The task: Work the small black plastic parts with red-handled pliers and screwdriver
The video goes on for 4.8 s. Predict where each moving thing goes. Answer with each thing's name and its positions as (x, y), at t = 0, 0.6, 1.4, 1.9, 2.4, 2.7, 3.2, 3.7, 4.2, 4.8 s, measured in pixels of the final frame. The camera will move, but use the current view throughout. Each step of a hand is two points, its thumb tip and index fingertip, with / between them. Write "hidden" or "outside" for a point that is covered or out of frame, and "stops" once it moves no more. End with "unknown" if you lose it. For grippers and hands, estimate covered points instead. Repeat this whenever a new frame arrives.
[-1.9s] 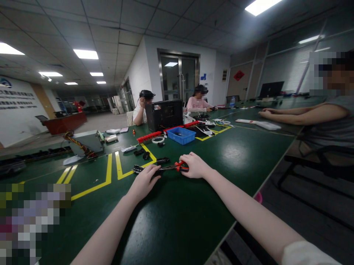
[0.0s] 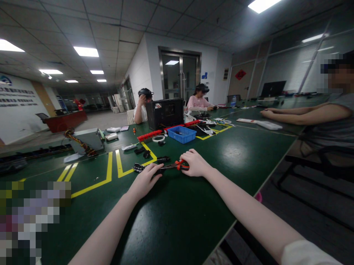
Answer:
right hand: (182, 169)/(182, 163) (182, 169)/(182, 163) (182, 168)/(181, 163) (182, 169)/(180, 163) (182, 167)/(179, 161) (183, 165)/(174, 159) (180, 167)/(176, 161) stops

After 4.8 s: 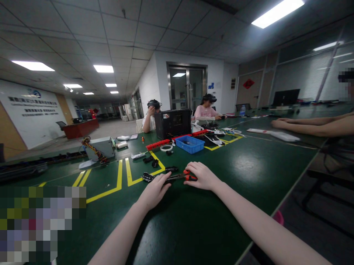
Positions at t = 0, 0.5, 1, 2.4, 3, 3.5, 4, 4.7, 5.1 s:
right hand: (185, 183)/(186, 172) (186, 179)/(186, 170) (190, 176)/(186, 169) (191, 179)/(188, 174) (191, 180)/(188, 175) stops

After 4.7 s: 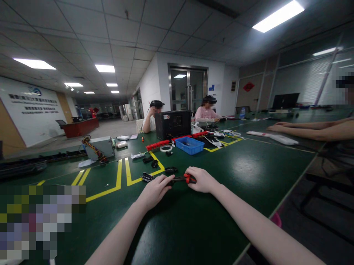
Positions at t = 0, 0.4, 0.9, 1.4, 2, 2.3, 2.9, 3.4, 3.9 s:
left hand: (170, 186)/(175, 175) (170, 185)/(175, 176) (170, 186)/(175, 175) (169, 186)/(175, 176) (170, 186)/(175, 176) (170, 186)/(175, 177) (170, 186)/(175, 176) (171, 188)/(174, 175) (171, 187)/(169, 180)

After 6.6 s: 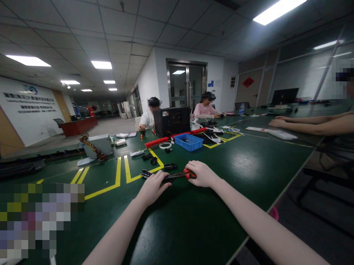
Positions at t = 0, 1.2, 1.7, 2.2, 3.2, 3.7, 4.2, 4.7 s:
red-handled pliers: (186, 174) (186, 174) (187, 173) (186, 173) (182, 172) (181, 173) (180, 174) (178, 175)
left hand: (169, 182)/(170, 176) (171, 184)/(171, 178) (169, 182)/(170, 178) (169, 183)/(170, 176) (168, 180)/(165, 173) (167, 179)/(165, 171) (166, 179)/(162, 171) (165, 177)/(162, 174)
right hand: (189, 178)/(187, 172) (189, 179)/(186, 173) (190, 177)/(188, 172) (189, 177)/(187, 172) (183, 176)/(183, 169) (183, 177)/(183, 172) (182, 178)/(182, 172) (180, 179)/(180, 175)

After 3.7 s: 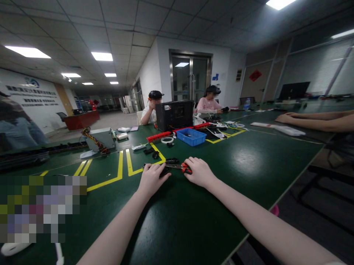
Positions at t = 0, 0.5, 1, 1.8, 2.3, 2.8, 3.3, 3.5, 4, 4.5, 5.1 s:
left hand: (169, 173)/(167, 165) (168, 173)/(165, 165) (167, 171)/(164, 168) (168, 173)/(164, 165) (168, 171)/(164, 166) (168, 170)/(164, 162) (170, 171)/(167, 168) (170, 172)/(168, 166) (170, 171)/(170, 165) (172, 175)/(173, 168) (172, 171)/(175, 167)

